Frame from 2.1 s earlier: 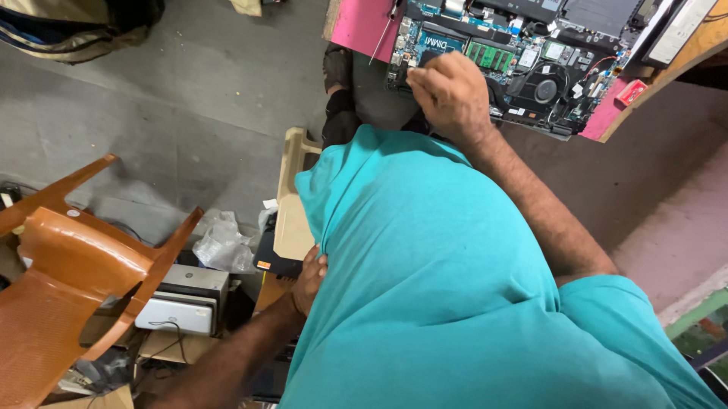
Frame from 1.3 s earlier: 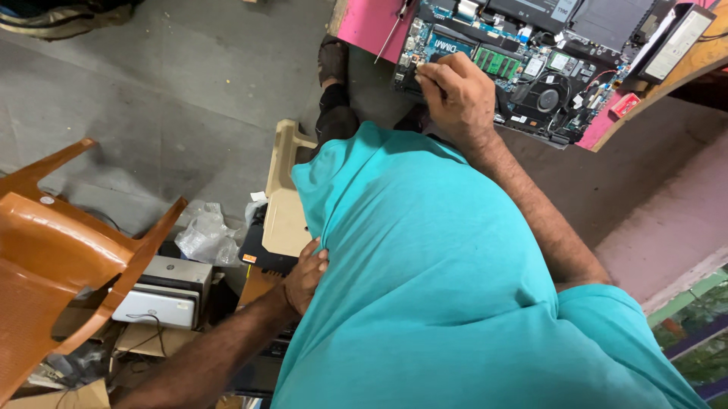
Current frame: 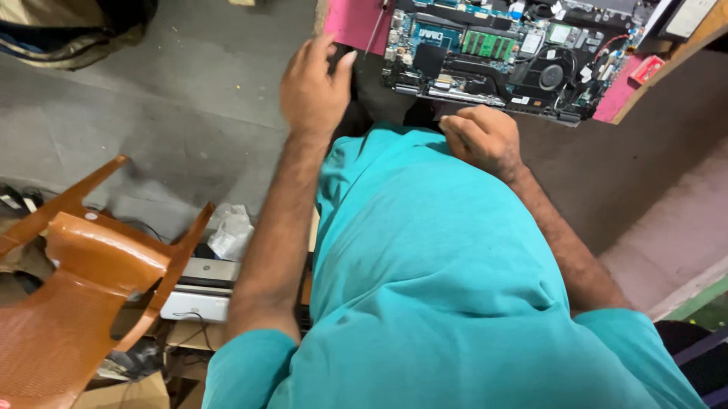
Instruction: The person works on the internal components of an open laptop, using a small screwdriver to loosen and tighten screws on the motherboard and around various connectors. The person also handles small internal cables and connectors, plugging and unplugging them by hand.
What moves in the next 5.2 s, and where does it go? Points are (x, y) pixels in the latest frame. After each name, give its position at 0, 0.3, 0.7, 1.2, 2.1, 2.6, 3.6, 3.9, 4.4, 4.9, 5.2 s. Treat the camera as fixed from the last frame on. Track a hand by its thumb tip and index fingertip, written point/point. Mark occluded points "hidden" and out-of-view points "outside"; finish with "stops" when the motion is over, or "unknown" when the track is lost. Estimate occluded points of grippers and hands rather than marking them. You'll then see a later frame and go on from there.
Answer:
small screwdriver with clear and black handle: (379, 20) (389, 45) (409, 90) (438, 156) hidden hidden hidden hidden hidden hidden hidden
beige plastic stool: (313, 231) (313, 231) (313, 231) (313, 231) (265, 219) (260, 210) hidden hidden hidden hidden hidden
left hand: (351, 57)/(334, 37) (366, 52)/(367, 17) (380, 32)/(380, 27) (398, 152)/(395, 147) (306, 225)/(292, 223) (309, 202)/(302, 194) (309, 193)/(303, 195) (308, 180)/(304, 186) (281, 159)/(276, 169) (225, 116)/(231, 115) (283, 101)/(283, 28)
right hand: (443, 125)/(446, 122) (500, 127)/(506, 126) (554, 118)/(562, 113) (475, 174)/(478, 102) (436, 141)/(439, 135) (453, 150)/(471, 154) (460, 166)/(467, 164) (458, 173)/(464, 168) (459, 172)/(468, 175) (532, 150)/(527, 162) (592, 144)/(565, 152)

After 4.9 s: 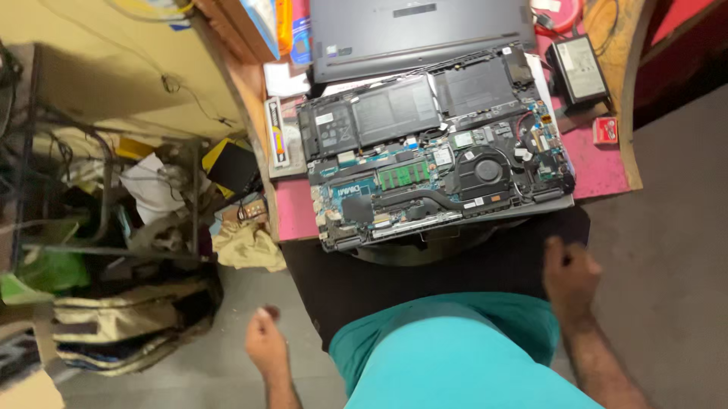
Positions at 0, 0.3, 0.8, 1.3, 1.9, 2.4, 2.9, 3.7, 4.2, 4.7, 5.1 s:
small screwdriver with clear and black handle: hidden hidden hidden hidden (372, 235) (386, 249) (386, 246) (354, 211) (347, 214) (340, 219) (345, 218)
open laptop with exposed motherboard: (432, 150) (432, 150) (432, 153) (405, 160) (390, 165) stops
left hand: (264, 310)/(272, 309) (280, 269)/(278, 222) (298, 239)/(312, 184) (338, 271)/(319, 199) (337, 272)/(331, 200) (332, 272)/(329, 200) (335, 272)/(334, 200) (353, 268)/(334, 201) (351, 267)/(333, 203) (355, 269)/(332, 202) (381, 266)/(334, 202)
right hand: (549, 240)/(555, 253) (588, 209)/(574, 227) (578, 201)/(571, 219) (534, 195)/(547, 197) (358, 246)/(350, 222) (379, 244)/(367, 236) (375, 242)/(366, 232) (363, 209)/(362, 188) (353, 216)/(354, 195) (351, 233)/(341, 196) (355, 236)/(347, 199)

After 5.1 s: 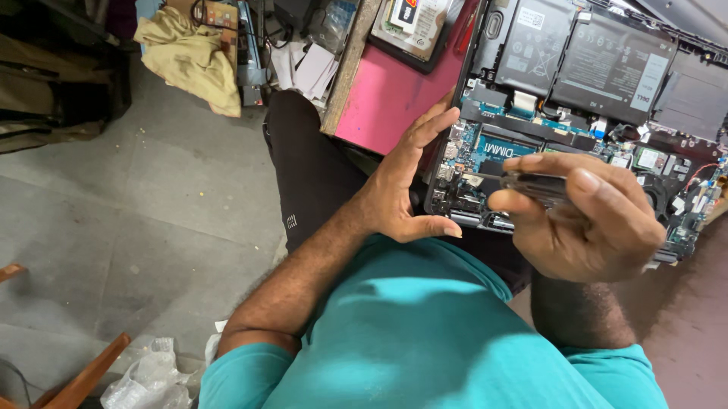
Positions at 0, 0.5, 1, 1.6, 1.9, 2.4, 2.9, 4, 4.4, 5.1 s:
small screwdriver with clear and black handle: (519, 182) (522, 179) (516, 181) (500, 178) (493, 176) (490, 177) (477, 171) (497, 162) (496, 160) (495, 173)
left hand: (459, 235)/(446, 117) (459, 234)/(445, 117) (457, 234)/(444, 115) (456, 227)/(442, 108) (458, 224)/(441, 106) (429, 214)/(407, 136) (430, 226)/(429, 153) (407, 169)/(409, 146) (403, 185)/(403, 161) (418, 186)/(412, 167)
right hand: (498, 206)/(580, 169) (500, 198)/(594, 170) (499, 200)/(592, 178) (516, 181)/(537, 158) (509, 184)/(532, 156) (508, 195)/(502, 147) (500, 179)/(516, 127) (509, 177)/(508, 129) (525, 175)/(499, 119) (490, 199)/(492, 136)

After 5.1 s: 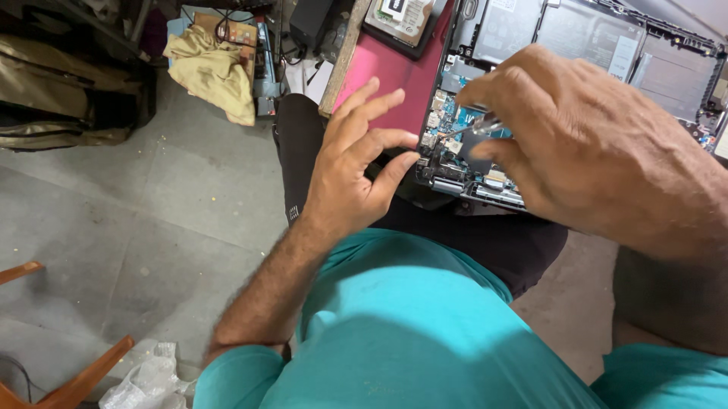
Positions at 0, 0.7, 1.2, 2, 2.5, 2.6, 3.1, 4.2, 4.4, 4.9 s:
small screwdriver with clear and black handle: (480, 126) (480, 129) (482, 133) (547, 197) (602, 102) (601, 91) hidden (594, 233) (539, 230) (499, 234)
left hand: (418, 161)/(412, 143) (446, 142)/(441, 132) (441, 127)/(435, 131) (408, 166)/(404, 165) (419, 203)/(413, 203) (414, 201)/(408, 202) (429, 222)/(429, 219) (414, 221)/(413, 215) (403, 203)/(394, 201) (395, 199)/(392, 200)
right hand: (477, 150)/(476, 93) (483, 145)/(484, 102) (489, 143)/(509, 114) (541, 196)/(547, 180) (486, 163)/(453, 147) (490, 163)/(454, 146) (478, 148)/(476, 133) (538, 203)/(539, 184) (493, 209)/(513, 178) (452, 227)/(490, 177)

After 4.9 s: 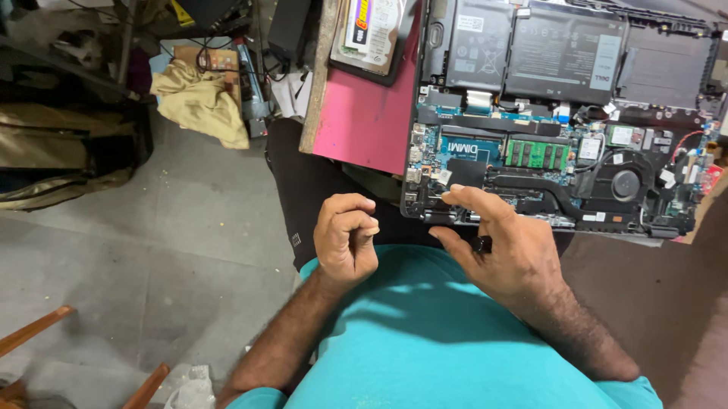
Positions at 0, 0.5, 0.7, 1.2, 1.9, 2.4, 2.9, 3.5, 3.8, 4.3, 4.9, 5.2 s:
small screwdriver with clear and black handle: (483, 243) (471, 235) (470, 235) (521, 259) (565, 238) (563, 243) (480, 222) (465, 221) (458, 220) (448, 210) (449, 216) (453, 219)
tiny black screw: hidden (365, 135) (368, 130) (356, 135) (337, 142) stops
left hand: (375, 215)/(370, 218) (370, 129)/(363, 131) (370, 123)/(366, 127) (356, 131)/(359, 121) (343, 158)/(335, 153) (387, 208)/(364, 193) (419, 222)/(396, 197) (417, 220)/(394, 195) (417, 217)/(394, 194) (416, 216)/(408, 202) (347, 172)/(347, 158) (352, 192)/(350, 176)
right hand: (436, 238)/(466, 185) (431, 232)/(459, 171) (432, 230)/(467, 167) (471, 246)/(519, 188) (545, 254)/(577, 172) (565, 240)/(648, 217) (477, 233)/(541, 224) (456, 237)/(512, 216) (456, 226)/(482, 204) (467, 223)/(474, 193) (472, 230)/(454, 200) (477, 229)/(454, 198)

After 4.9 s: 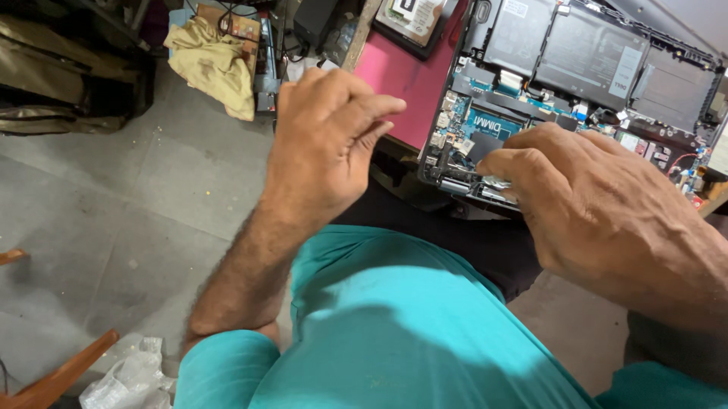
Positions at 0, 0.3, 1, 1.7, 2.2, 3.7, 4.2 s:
small screwdriver with clear and black handle: (489, 180) (490, 185) (478, 178) (495, 173) (629, 228) (483, 193) (496, 187)
left hand: (394, 129)/(400, 113) (390, 152)/(395, 134) (444, 173)/(440, 176) (440, 170)/(443, 173) (437, 172)/(452, 171) (363, 92)/(353, 90) (346, 82)/(347, 71)
right hand: (507, 197)/(499, 163) (511, 199)/(497, 164) (506, 195)/(493, 166) (495, 204)/(502, 161) (620, 235)/(635, 236) (513, 220)/(501, 185) (502, 210)/(510, 173)

